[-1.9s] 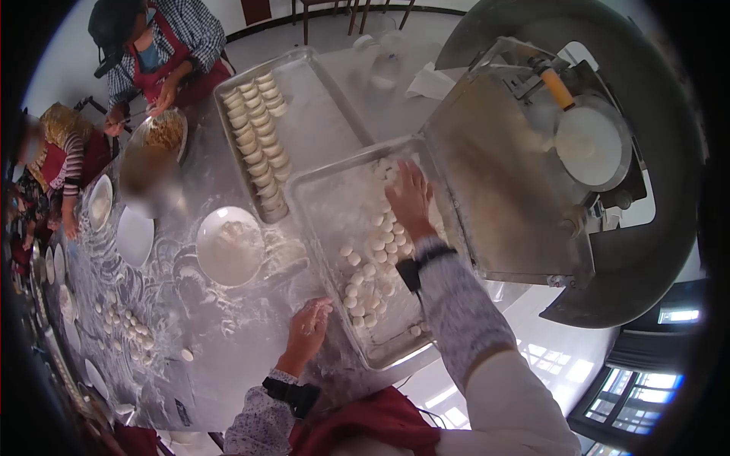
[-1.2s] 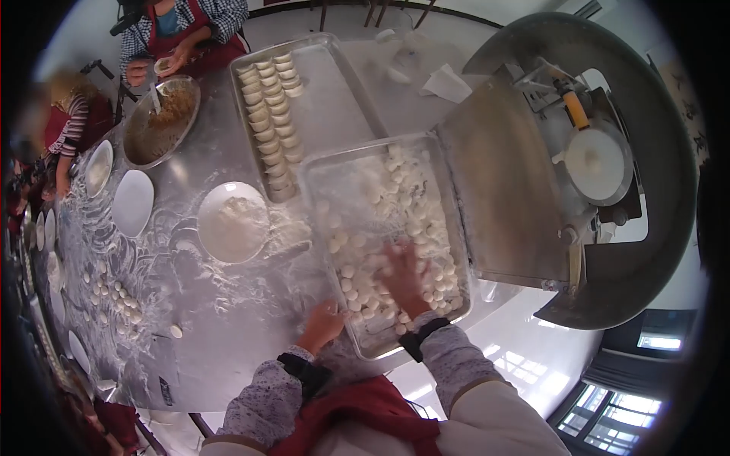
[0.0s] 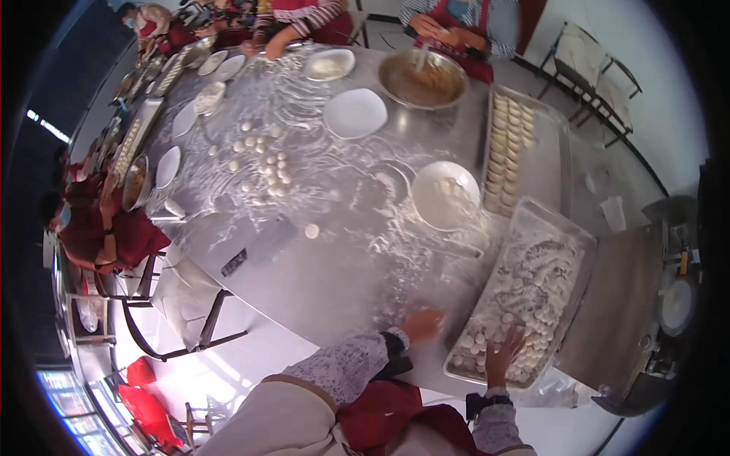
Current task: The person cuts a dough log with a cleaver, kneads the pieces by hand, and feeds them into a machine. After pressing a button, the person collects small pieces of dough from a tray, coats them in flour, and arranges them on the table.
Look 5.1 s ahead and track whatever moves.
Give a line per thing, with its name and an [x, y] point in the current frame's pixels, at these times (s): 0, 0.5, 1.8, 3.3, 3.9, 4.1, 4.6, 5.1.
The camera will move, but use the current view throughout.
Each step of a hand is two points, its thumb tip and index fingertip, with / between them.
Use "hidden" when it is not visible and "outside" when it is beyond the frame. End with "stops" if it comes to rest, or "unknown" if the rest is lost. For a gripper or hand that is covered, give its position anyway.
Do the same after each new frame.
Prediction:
left hand: [440, 328]/[439, 319] [284, 335]/[286, 332] [254, 335]/[246, 335] [364, 376]/[359, 376] [396, 355]/[394, 350] [414, 344]/[413, 341] [426, 421]/[424, 419] [465, 450]/[466, 448]
right hand: [492, 343]/[514, 325] [447, 389]/[465, 374] [409, 388]/[414, 380] outside outside unknown

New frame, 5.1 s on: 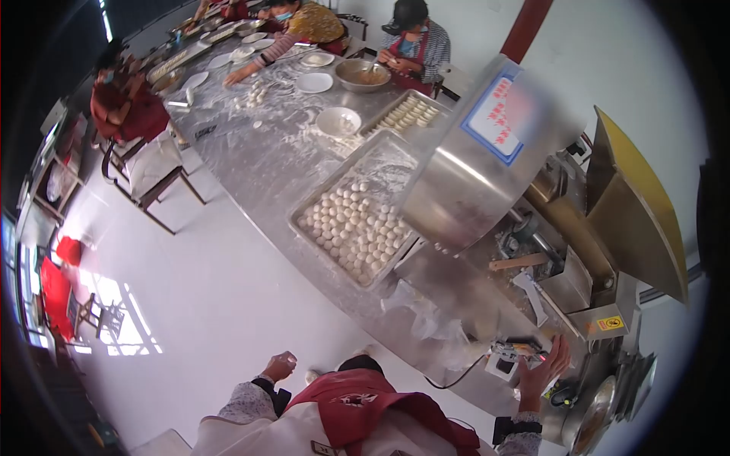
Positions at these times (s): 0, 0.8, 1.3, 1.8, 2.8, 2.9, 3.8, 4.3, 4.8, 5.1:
left hand: [293, 366]/[295, 367] [244, 418]/[246, 416] [236, 422]/[236, 421] [241, 421]/[243, 421] [246, 421]/[247, 420] stops

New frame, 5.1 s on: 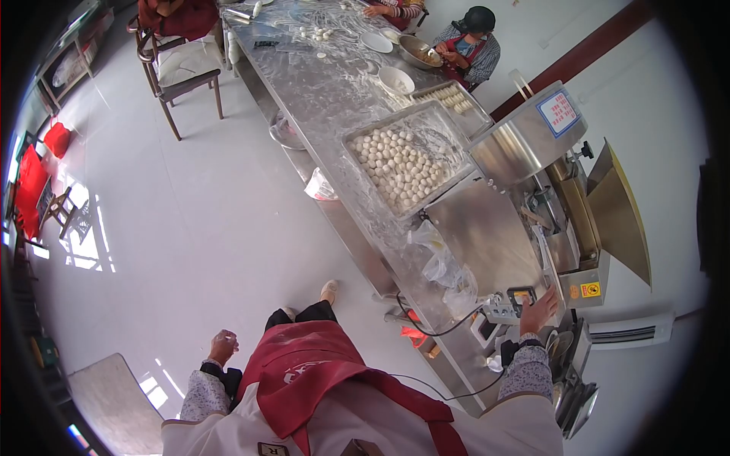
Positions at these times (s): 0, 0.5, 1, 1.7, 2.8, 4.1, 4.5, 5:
left hand: [233, 338]/[234, 337] [233, 336]/[234, 336] [236, 330]/[236, 331] [258, 278]/[259, 280] [268, 234]/[270, 236] [266, 235]/[269, 238] [260, 233]/[261, 233] [231, 202]/[232, 204]
right hand: [527, 301]/[555, 284] [527, 301]/[556, 284] [527, 300]/[555, 284] [527, 299]/[556, 281] [528, 299]/[555, 281] [530, 297]/[556, 280] [530, 297]/[557, 281] [461, 282]/[463, 277]

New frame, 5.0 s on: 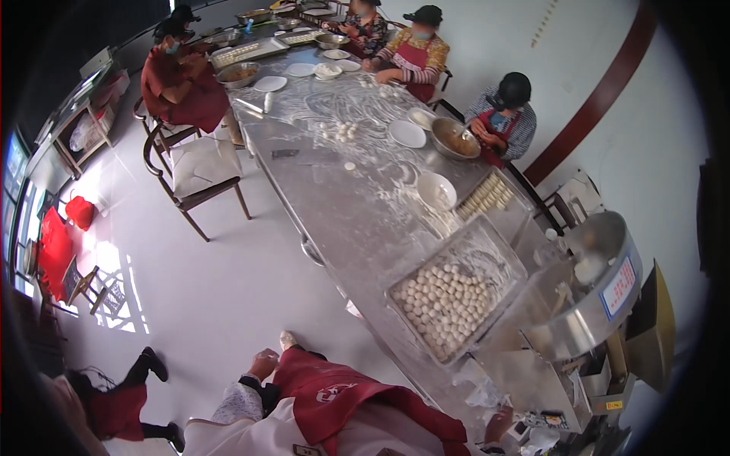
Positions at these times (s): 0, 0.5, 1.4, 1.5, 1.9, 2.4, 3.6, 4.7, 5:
black-handled cleaver: [301, 154] [301, 154] [301, 154] [301, 154] [296, 157] [317, 170] stops
small dough ball: hidden hidden [340, 125] [340, 125] [340, 125] [340, 125] [339, 118] [334, 101] [334, 101]
left hand: [276, 359]/[276, 358] [212, 322]/[213, 322] [265, 158]/[268, 157] [279, 147]/[282, 142] [283, 150]/[289, 147] [322, 122]/[330, 118] [337, 122]/[340, 119] [329, 134]/[330, 130] [323, 132]/[327, 127]
right hand: [499, 413]/[502, 408] [380, 311]/[380, 304] [370, 181]/[378, 178] [372, 176]/[381, 172] [375, 165]/[384, 161] [375, 163]/[384, 160] unknown

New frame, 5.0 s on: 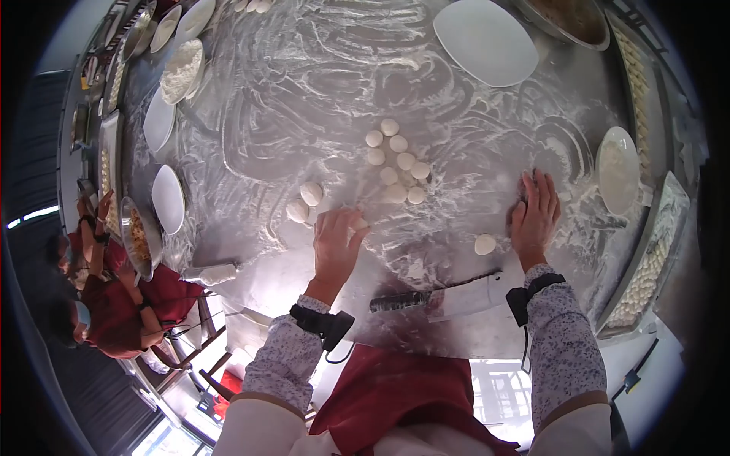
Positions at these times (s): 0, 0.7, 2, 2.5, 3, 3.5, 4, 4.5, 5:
small dough ball: [358, 225] hidden [308, 205] stops
small dough ball: [374, 139] [374, 139] [372, 159] [366, 158] [360, 158] [354, 157] stops
small dough ball: [389, 127] [389, 127] [389, 127] [389, 127] [393, 125] [366, 121] stops
small dough ball: [398, 144] [398, 144] [398, 144] [398, 144] [398, 144] [398, 144] [398, 144] [401, 145] [406, 125]
left hand: [365, 230]/[357, 213] [339, 169]/[322, 138] [382, 163]/[376, 147] [373, 123]/[358, 92] [390, 134]/[400, 116] [350, 103]/[342, 80] [394, 84]/[383, 56] [393, 144]/[413, 130] [402, 118]/[406, 97]

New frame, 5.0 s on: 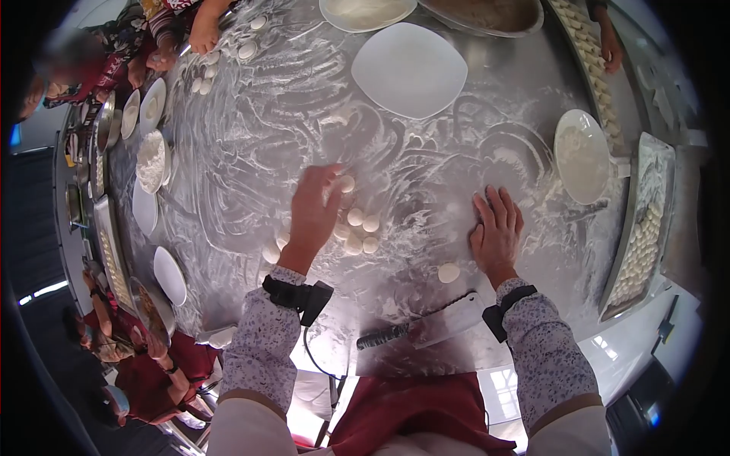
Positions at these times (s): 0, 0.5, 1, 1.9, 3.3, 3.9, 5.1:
small dough ball: [355, 217] [355, 217] [355, 217] [355, 217] [373, 226] hidden hidden
small dough ball: [371, 222] [371, 222] [371, 222] [371, 222] [371, 222] [371, 222] [403, 235]
left hand: [334, 184]/[334, 163] [378, 157]/[375, 124] [334, 205]/[328, 182] [330, 235]/[310, 207] [376, 247]/[369, 221] [387, 248]/[391, 226] [399, 242]/[409, 220]

